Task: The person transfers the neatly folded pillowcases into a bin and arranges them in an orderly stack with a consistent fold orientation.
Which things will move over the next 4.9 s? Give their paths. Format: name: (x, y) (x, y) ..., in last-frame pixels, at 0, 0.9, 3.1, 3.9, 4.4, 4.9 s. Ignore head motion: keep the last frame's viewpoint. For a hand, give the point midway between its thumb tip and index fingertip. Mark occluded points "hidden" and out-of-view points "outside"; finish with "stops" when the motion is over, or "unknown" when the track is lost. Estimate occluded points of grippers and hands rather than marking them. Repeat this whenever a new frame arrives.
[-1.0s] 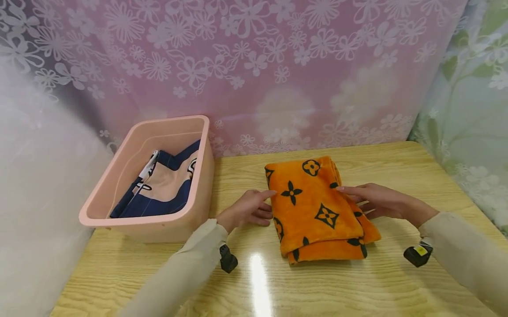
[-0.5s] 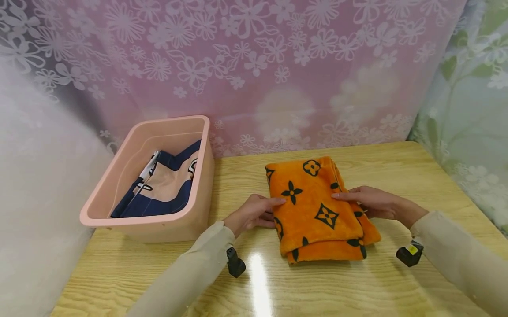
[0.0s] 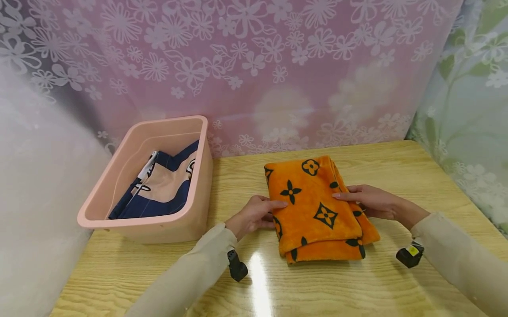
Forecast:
folded orange patterned pillowcase: (315, 209) (312, 180) (141, 168) (144, 169) stops
left hand: (290, 204) (282, 168) unknown
right hand: (339, 195) (343, 158) (175, 153) (178, 154) stops

